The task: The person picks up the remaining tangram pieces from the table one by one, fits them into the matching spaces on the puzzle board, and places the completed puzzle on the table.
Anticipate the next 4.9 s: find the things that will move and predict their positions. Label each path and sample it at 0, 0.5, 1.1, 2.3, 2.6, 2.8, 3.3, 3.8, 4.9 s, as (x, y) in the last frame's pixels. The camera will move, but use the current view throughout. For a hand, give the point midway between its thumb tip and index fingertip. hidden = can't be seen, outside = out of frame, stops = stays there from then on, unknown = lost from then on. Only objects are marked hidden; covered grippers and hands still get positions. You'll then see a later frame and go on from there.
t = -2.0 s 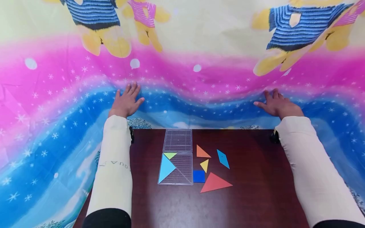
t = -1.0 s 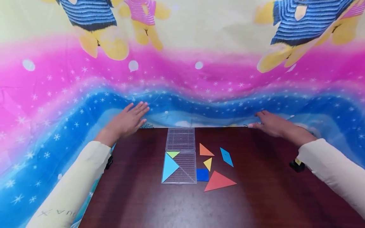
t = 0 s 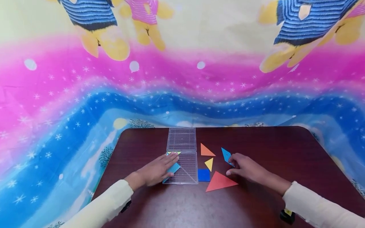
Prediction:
large red triangle piece: (220, 182) (220, 182) (219, 179) (220, 176) (217, 171) (215, 169) (212, 166) (206, 164) (196, 165)
left hand: (177, 166) (176, 177) (174, 176) unknown
right hand: (230, 170) (224, 179) (223, 179) (225, 173) (222, 168) (220, 166) (217, 161) (210, 159) (201, 161)

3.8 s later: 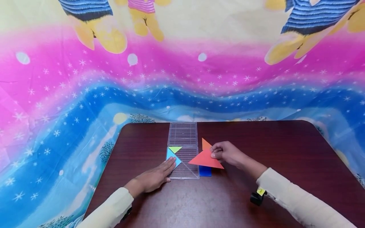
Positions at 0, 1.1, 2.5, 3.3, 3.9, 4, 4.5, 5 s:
large red triangle piece: (207, 160) (198, 161) (186, 169) (183, 172) stops
right hand: (212, 155) (202, 157) (191, 165) (188, 167) stops

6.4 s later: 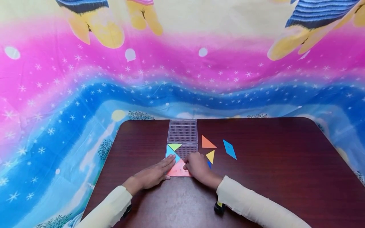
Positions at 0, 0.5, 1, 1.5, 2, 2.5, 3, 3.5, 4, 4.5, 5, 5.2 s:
light blue parallelogram piece: (230, 149) (230, 149) (230, 149) (230, 149) (230, 150) (230, 150) (231, 151) (232, 150) (231, 146) (222, 144) (210, 144) (205, 147)
right hand: (185, 166) (186, 165) (185, 165) (202, 151) (231, 146) (227, 146) (227, 146) (226, 146) (228, 139) (222, 136) (211, 138) (206, 139)

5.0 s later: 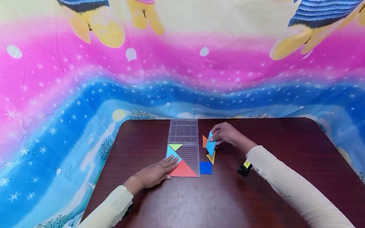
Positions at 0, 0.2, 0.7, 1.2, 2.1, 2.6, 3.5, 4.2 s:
light blue parallelogram piece: (211, 144) (206, 147) (198, 150) (194, 155) (193, 161) stops
right hand: (212, 138) (207, 139) (197, 143) (193, 146) (192, 155) stops

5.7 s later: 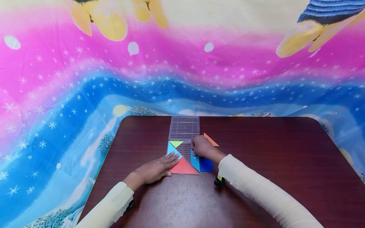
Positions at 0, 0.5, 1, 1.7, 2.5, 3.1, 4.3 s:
dark blue square piece: (206, 165) (206, 165) (206, 165) (206, 165) (203, 165) (208, 168) (204, 144)
right hand: (194, 153) (193, 155) (192, 155) (202, 151) (204, 164) (208, 163) (209, 140)

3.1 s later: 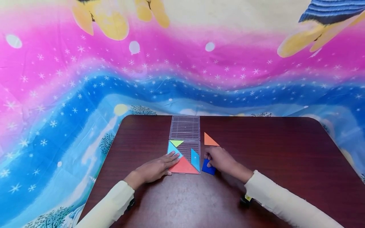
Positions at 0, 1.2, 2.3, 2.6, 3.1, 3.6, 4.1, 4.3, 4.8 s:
dark blue square piece: (209, 167) (204, 143) (197, 135) (194, 136) (190, 140) (187, 142) (186, 144) (185, 146) (184, 148)
right hand: (208, 162) (209, 140) (201, 131) (199, 131) (195, 136) (192, 138) (189, 139) (188, 140) (187, 142)

